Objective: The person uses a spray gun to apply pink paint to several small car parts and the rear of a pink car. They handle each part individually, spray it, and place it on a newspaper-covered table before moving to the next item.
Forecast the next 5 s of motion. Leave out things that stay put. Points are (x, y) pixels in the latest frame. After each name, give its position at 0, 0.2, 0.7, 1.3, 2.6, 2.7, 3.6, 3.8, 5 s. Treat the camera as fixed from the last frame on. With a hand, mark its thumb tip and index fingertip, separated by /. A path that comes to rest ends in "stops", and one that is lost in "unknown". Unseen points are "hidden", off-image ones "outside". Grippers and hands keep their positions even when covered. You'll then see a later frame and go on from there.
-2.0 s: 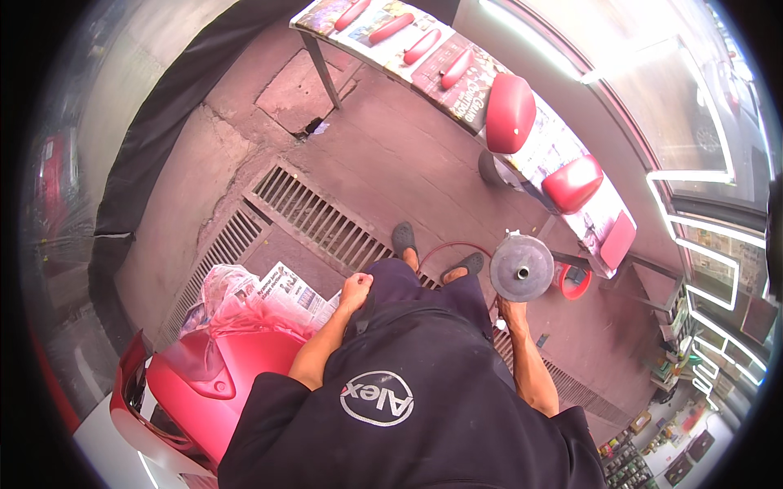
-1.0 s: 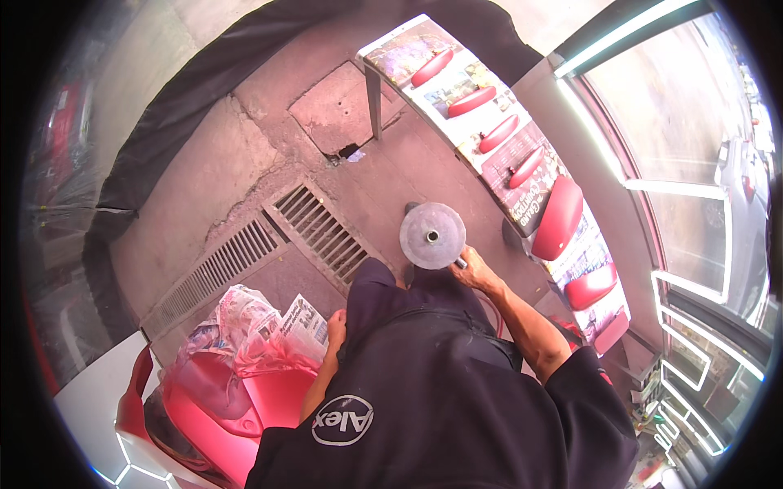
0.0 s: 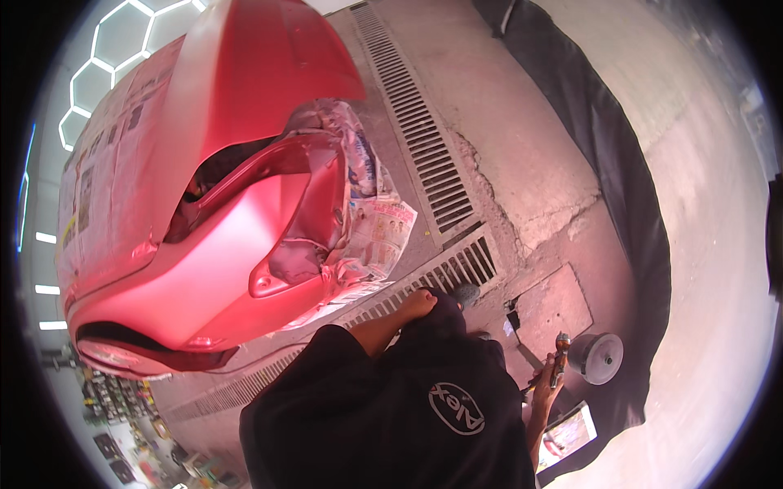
orange spray gun with grey paint cup: (579, 361) (593, 328) (642, 223) outside outside outside outside outside outside
left hand: (435, 298)/(430, 301) (422, 311)/(418, 314) (422, 350)/(420, 354) (406, 361)/(406, 364) (398, 355)/(398, 354) (398, 355)/(398, 355) (401, 353)/(401, 352) (397, 351)/(399, 352) (403, 350)/(404, 350)
right hand: (552, 359)/(549, 356) (564, 334)/(561, 331) (630, 250)/(612, 244) (596, 54)/(526, 97) outside/(330, 11) outside/(323, 37) outside outside/(323, 14) outside/(308, 19)

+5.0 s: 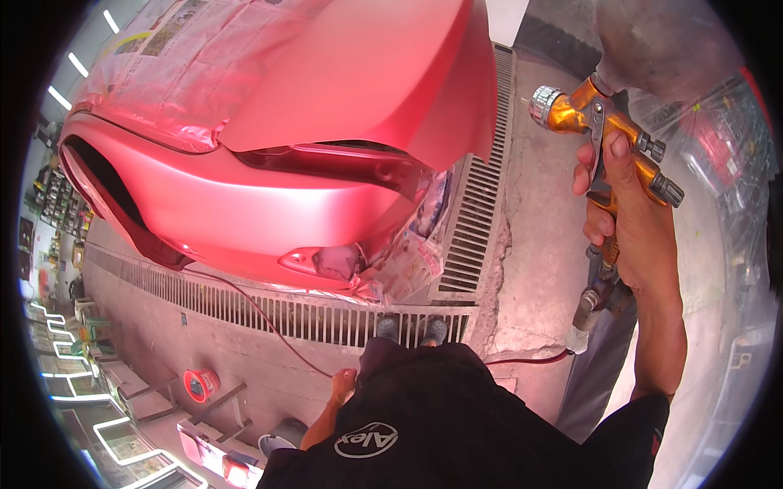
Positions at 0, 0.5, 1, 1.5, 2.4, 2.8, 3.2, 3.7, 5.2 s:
orange spray gun with grey paint cup: (606, 98) (570, 141) (615, 66) (600, 86) (574, 100) (622, 70) (594, 89) (557, 151) (548, 283)
left hand: (355, 372)/(354, 370) (353, 373)/(352, 372) (353, 379)/(353, 375) (349, 376)/(350, 373) (354, 371)/(352, 370) (352, 377)/(354, 373) (352, 371)/(350, 370) (355, 377)/(354, 375) outside
right hand: (616, 126)/(583, 157) (588, 168)/(556, 209) (623, 70)/(597, 104) (610, 107)/(578, 130) (590, 117)/(569, 161) (632, 77)/(602, 100) (611, 107)/(578, 133) (576, 189)/(540, 203) (524, 298)/(513, 298)

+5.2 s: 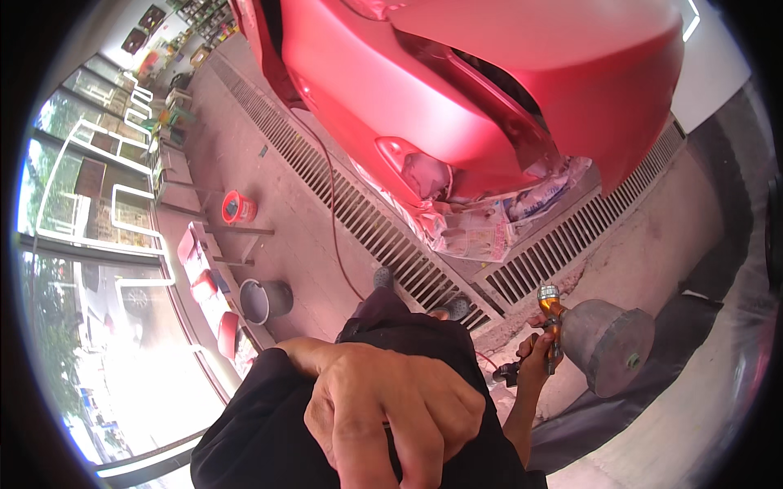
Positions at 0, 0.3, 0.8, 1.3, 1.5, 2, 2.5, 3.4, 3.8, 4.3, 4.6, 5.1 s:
orange spray gun with grey paint cup: (577, 337) (545, 321) (424, 285) (339, 218) (348, 209) (355, 205) (278, 183) (294, 198) (300, 219) (292, 204) stops
left hand: (348, 481)/outside (245, 435)/(258, 461) (317, 294)/(329, 285) (333, 296)/(333, 279) (337, 286)/(341, 273) (329, 268)/(332, 252) (269, 225)/(273, 213) (246, 196)/(252, 192) (245, 196)/(251, 193) (247, 203)/(255, 198) (260, 218)/(265, 207) (268, 216)/(274, 208)
right hand: (549, 331)/(540, 325) (506, 312)/(506, 300) (387, 270)/(400, 265) (319, 215)/(334, 217) (325, 210)/(338, 211) (332, 200)/(344, 200) (271, 173)/(284, 174) (282, 184)/(286, 186) (293, 198)/(297, 200) (282, 186)/(291, 189) (282, 188)/(295, 188) (284, 193)/(293, 191)

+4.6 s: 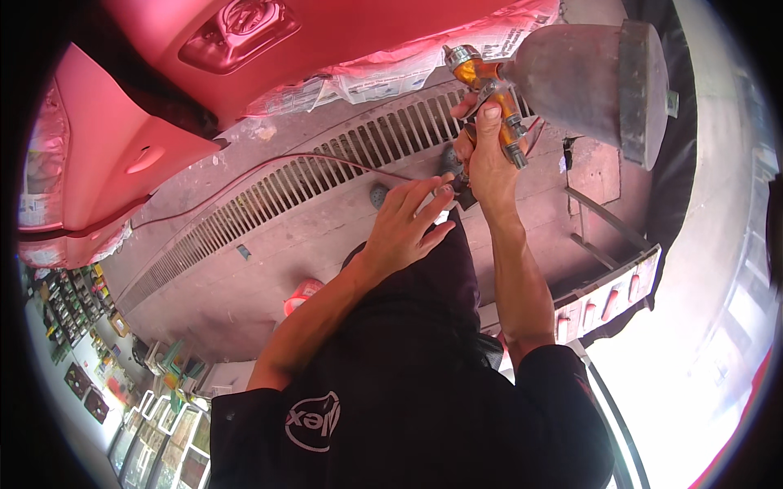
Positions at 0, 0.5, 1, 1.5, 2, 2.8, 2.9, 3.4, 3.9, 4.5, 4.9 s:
orange spray gun with grey paint cup: (538, 86) (554, 90) (530, 94) (543, 105) (536, 107) (488, 141) (496, 144) (428, 145) (501, 102) (528, 101) (494, 116)
left hand: (444, 222)/(448, 193) (449, 203)/(449, 180) (437, 209)/(434, 183) (366, 241)/(360, 222) (356, 250)/(351, 237) (345, 259)/(341, 249) stops
right hand: (487, 102)/(468, 96) (502, 101)/(478, 100) (478, 107)/(458, 108) (480, 104)/(470, 116) (474, 114)/(464, 118) (429, 146)/(448, 130) (435, 146)/(452, 133) (410, 157)/(420, 146) (461, 111)/(457, 121) (488, 106)/(482, 116) (449, 130)/(454, 129)

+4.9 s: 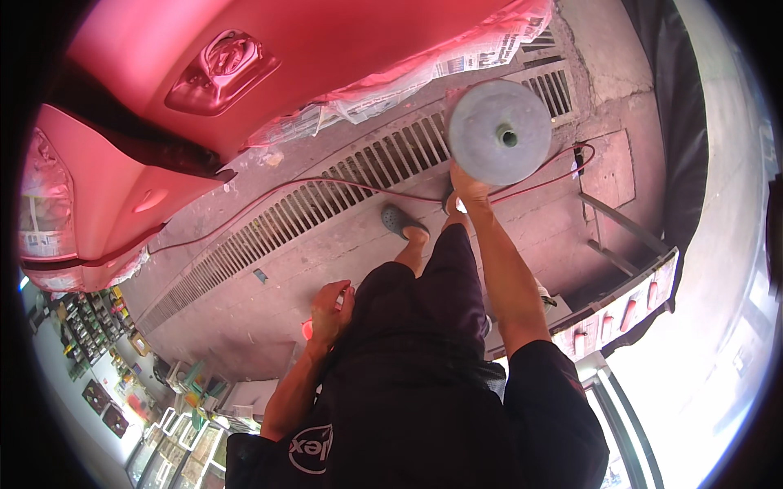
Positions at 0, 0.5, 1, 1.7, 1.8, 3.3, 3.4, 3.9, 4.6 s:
orange spray gun with grey paint cup: (494, 132) (424, 168) (499, 114) (481, 142) (489, 132) (585, 68) (623, 80) (600, 97) (563, 93)
left hand: (351, 291)/(347, 284) (351, 292)/(347, 286) (350, 292)/(348, 285) (360, 283)/(358, 277) (363, 280)/(359, 274) (363, 282)/(361, 278) (362, 281)/(360, 277) (360, 280)/(358, 275) (374, 282)/(368, 275)
right hand: (448, 151)/(454, 149) (412, 174)/(422, 170) (461, 133)/(462, 137) (435, 171)/(440, 170) (437, 167)/(440, 170) (523, 104)/(516, 124) (562, 99)/(551, 118) (537, 114)/(517, 115) (497, 123)/(483, 110)

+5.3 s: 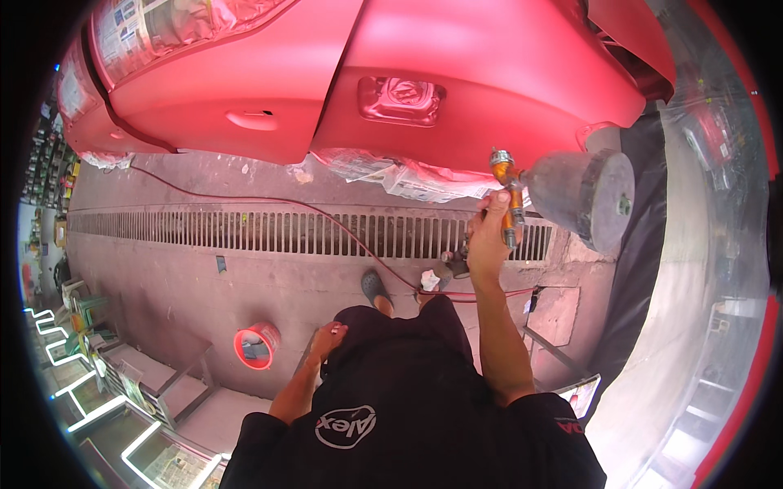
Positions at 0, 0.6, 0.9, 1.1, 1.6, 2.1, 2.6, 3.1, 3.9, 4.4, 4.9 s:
orange spray gun with grey paint cup: (548, 196) (456, 157) (465, 157) (438, 148) (478, 170) (435, 159) (511, 242) (453, 234) (516, 238) (503, 241) (535, 235)
left hand: (346, 326)/(341, 325) (339, 341)/(335, 340) (336, 339)/(332, 337) (335, 340)/(332, 338) (335, 336)/(330, 333) (335, 337)/(330, 335) (326, 339)/(323, 337) (324, 351)/(325, 345) (346, 350)/(346, 343) (355, 351)/(354, 345) (343, 352)/(341, 347)
right hand: (503, 193)/(488, 198) (406, 169)/(398, 174) (412, 163)/(404, 170) (391, 163)/(390, 163) (425, 170)/(420, 174) (393, 175)/(390, 177) (469, 239)/(469, 238) (446, 256)/(451, 243) (483, 253)/(487, 243) (475, 259)/(482, 248) (511, 247)/(508, 246)

